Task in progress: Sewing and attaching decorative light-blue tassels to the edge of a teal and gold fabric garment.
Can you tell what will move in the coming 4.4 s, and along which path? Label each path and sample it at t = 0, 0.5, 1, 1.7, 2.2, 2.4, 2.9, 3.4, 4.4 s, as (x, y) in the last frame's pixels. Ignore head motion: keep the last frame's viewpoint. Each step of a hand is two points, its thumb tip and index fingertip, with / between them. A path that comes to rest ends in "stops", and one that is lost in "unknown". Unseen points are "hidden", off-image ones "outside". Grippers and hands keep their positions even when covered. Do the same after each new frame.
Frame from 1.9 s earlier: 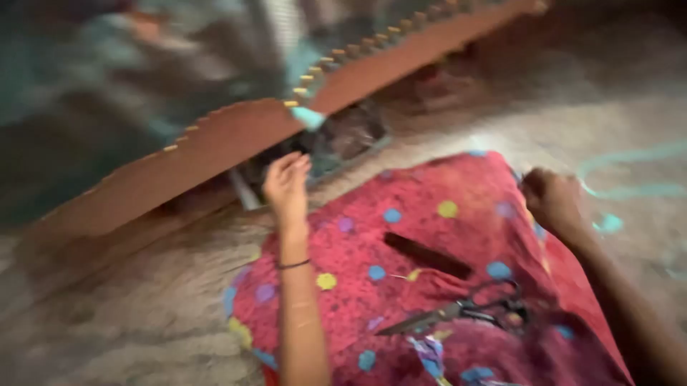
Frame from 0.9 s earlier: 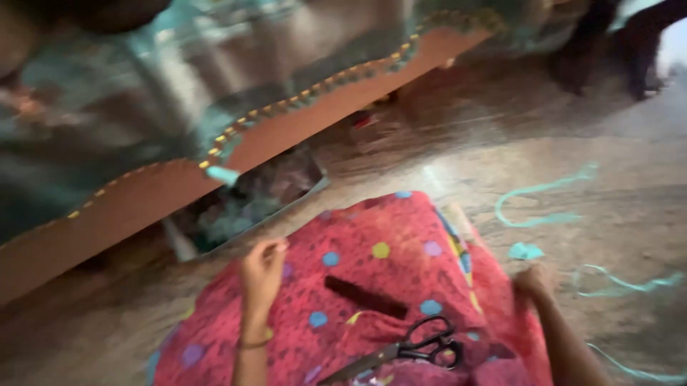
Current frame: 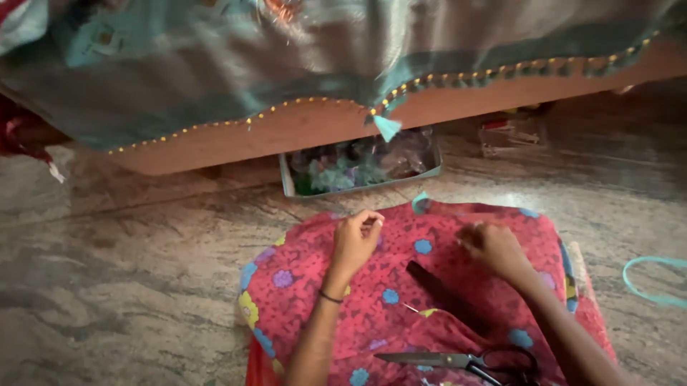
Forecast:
light-blue tassel: (420, 202) (415, 204) (410, 206) (407, 209) (403, 213) (408, 209) (405, 193) (409, 212) hidden
teal and gold fabric garment: (349, 48) (349, 48) (349, 48) (349, 48) (349, 48) (349, 48) (349, 48) (349, 48) (317, 38)
sewing needle: hidden hidden hidden hidden (425, 162) (429, 160) (445, 153) hidden hidden
left hand: (381, 220)/(381, 218) (377, 230)/(377, 228) (380, 210)/(384, 201) (404, 205)/(403, 200) (401, 208)/(396, 211) (393, 200)/(399, 204) (387, 179)/(394, 181) (342, 132)/(340, 116) (331, 107)/(352, 122)
right hand: (465, 240)/(462, 235) (408, 197)/(409, 198) (415, 192)/(406, 184) (427, 180)/(420, 180) (420, 184)/(413, 182) (425, 179)/(419, 178) (435, 170)/(429, 170) (431, 189)/(425, 188) (359, 132)/(355, 117)

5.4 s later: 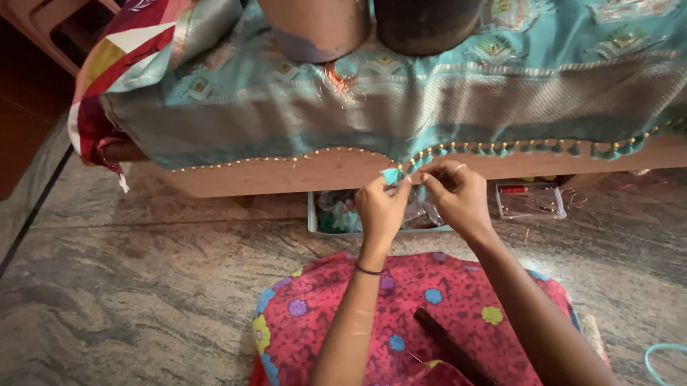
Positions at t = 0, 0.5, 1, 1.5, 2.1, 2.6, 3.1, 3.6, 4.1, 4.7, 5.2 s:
light-blue tassel: (422, 194) hidden hidden hidden hidden hidden hidden (404, 231) (411, 228) (419, 225) (410, 207)
light-blue tassel: (391, 176) (391, 181) (397, 169) (406, 163) (389, 168) (401, 160) (395, 186) (385, 199) (378, 212) (360, 204) (367, 207)
teal and gold fabric garment: (392, 102) (396, 107) (399, 99) (398, 96) (387, 95) (390, 96) (386, 101) (380, 109) (372, 118) (364, 114) (374, 114)
left hand: (409, 177)/(402, 177) (398, 181)/(393, 178) (388, 174)/(391, 167) (396, 168)/(392, 166) (386, 176)/(387, 173) (391, 160)/(398, 159) (397, 184)/(401, 182) (387, 192)/(390, 182) (394, 193)/(405, 196) (391, 193)/(396, 194) (396, 198)/(401, 201)
right hand: (424, 176)/(424, 173) (444, 194)/(446, 192) (449, 204)/(448, 200) (451, 209)/(450, 205) (448, 214)/(449, 209) (449, 211)/(449, 209) (421, 185)/(424, 180) (402, 201)/(394, 204) (399, 212)/(391, 216) (418, 205)/(414, 198) (412, 191)/(406, 185)

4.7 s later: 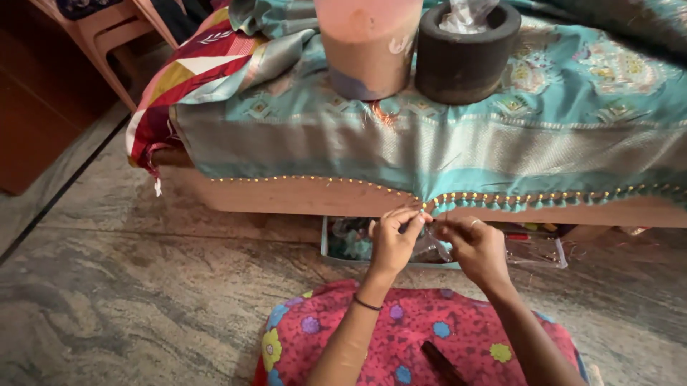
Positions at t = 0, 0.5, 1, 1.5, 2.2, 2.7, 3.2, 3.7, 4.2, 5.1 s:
light-blue tassel: (442, 251) (437, 232) hidden hidden hidden hidden hidden hidden hidden hidden
teal and gold fabric garment: (424, 137) (430, 139) (430, 137) (432, 136) (432, 135) (436, 137) (445, 143) stops
sewing needle: hidden (438, 209) (437, 209) hidden hidden (448, 191) (448, 190) (448, 188) (449, 187) (480, 177)
left hand: (422, 216)/(426, 218) (426, 222)/(430, 225) (428, 223)/(430, 223) (429, 223)/(432, 222) (430, 222)/(431, 220) (443, 226)/(450, 224) (465, 217)/(469, 215) (472, 211)/(478, 205) (468, 223)/(476, 212) (462, 234)/(468, 231)
right hand: (444, 231)/(440, 224) (440, 217)/(435, 211) (442, 216)/(437, 210) (439, 217)/(439, 210) (435, 218)/(436, 211) (462, 195)/(459, 194) (492, 178)/(487, 177) (493, 215)/(482, 211) (480, 208)/(468, 211) (479, 206)/(469, 217)

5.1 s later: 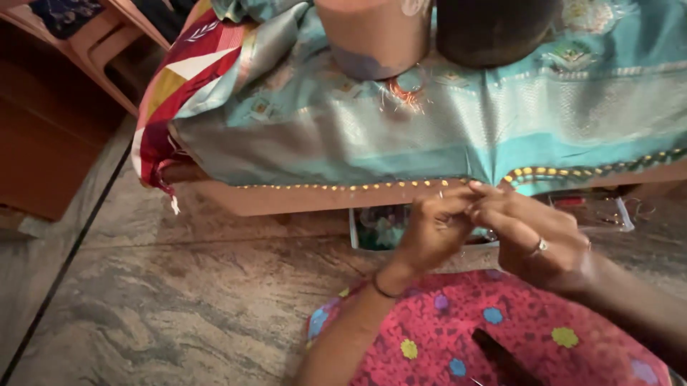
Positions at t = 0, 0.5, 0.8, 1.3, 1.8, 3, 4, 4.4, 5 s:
light-blue tassel: hidden (505, 203) (500, 206) (493, 209) (487, 213) (471, 211) (469, 202) stops
light-blue tassel: hidden (485, 202) (488, 201) (494, 199) (500, 197) stops
sewing needle: (501, 147) (519, 140) hidden hidden hidden hidden hidden hidden hidden
left hand: (485, 213)/(491, 209) (482, 207)/(490, 203) (486, 218)/(494, 216) (484, 216)/(490, 211) (486, 216)/(484, 212) (467, 210)/(480, 208) (475, 208)/(476, 206) (468, 212)/(464, 196) (463, 197)/(477, 192)
right hand: (501, 180)/(491, 194) (514, 148)/(509, 146) (510, 161)/(496, 164) (543, 151)/(532, 152) (525, 211)/(515, 208) (496, 194)/(485, 195) (487, 225)/(476, 210) (484, 201)/(474, 202) (472, 214)/(460, 212)

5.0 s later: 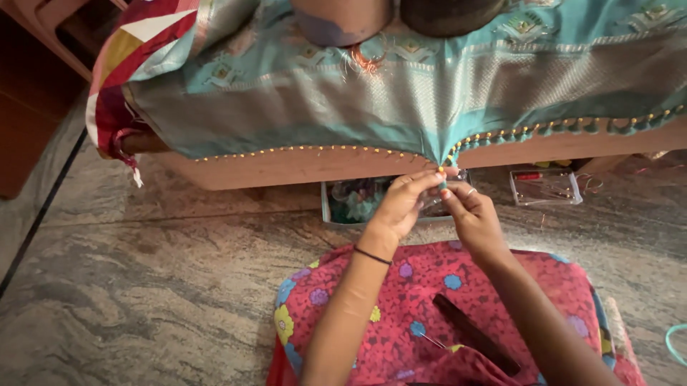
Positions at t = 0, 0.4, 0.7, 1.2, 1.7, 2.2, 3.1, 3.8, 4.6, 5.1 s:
light-blue tassel: (442, 183) (436, 192) (436, 184) (434, 187) (429, 184) (425, 182) (432, 188) (430, 180) (435, 177) (429, 177)
dark brown comb: (477, 335) (475, 332) (484, 230) (484, 201) (497, 211) (480, 193) (483, 323) stops
left hand: (438, 176)/(451, 171) (429, 180)/(441, 179) (429, 174)/(442, 172) (427, 174)/(440, 174) (422, 174)/(435, 172) (426, 174)/(435, 168) (432, 184)/(443, 186) (419, 185)/(422, 176) (439, 188)/(436, 187) (423, 180)/(435, 176)
right hand: (446, 193)/(435, 192) (474, 347)/(467, 326) (495, 240)/(485, 232) (494, 203)/(465, 188) (496, 208)/(492, 198) (472, 182)/(455, 182) (498, 280)/(504, 279) (433, 188)/(424, 192) (447, 171)/(433, 175) (430, 190)/(423, 188)

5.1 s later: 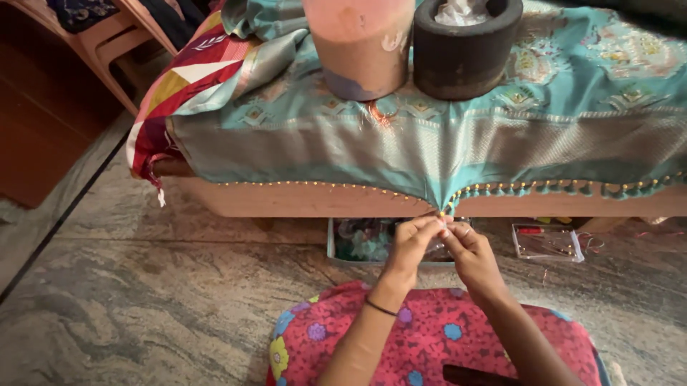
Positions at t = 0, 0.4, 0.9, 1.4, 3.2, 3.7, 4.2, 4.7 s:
teal and gold fabric garment: (427, 137) (429, 142) (424, 136) (412, 141) (428, 136) (428, 136) (436, 141) (442, 135)
right hand: (444, 234)/(436, 232) (441, 242)/(432, 233) (427, 126)/(428, 118) (407, 123)/(412, 115) (623, 254)/(617, 256) unknown

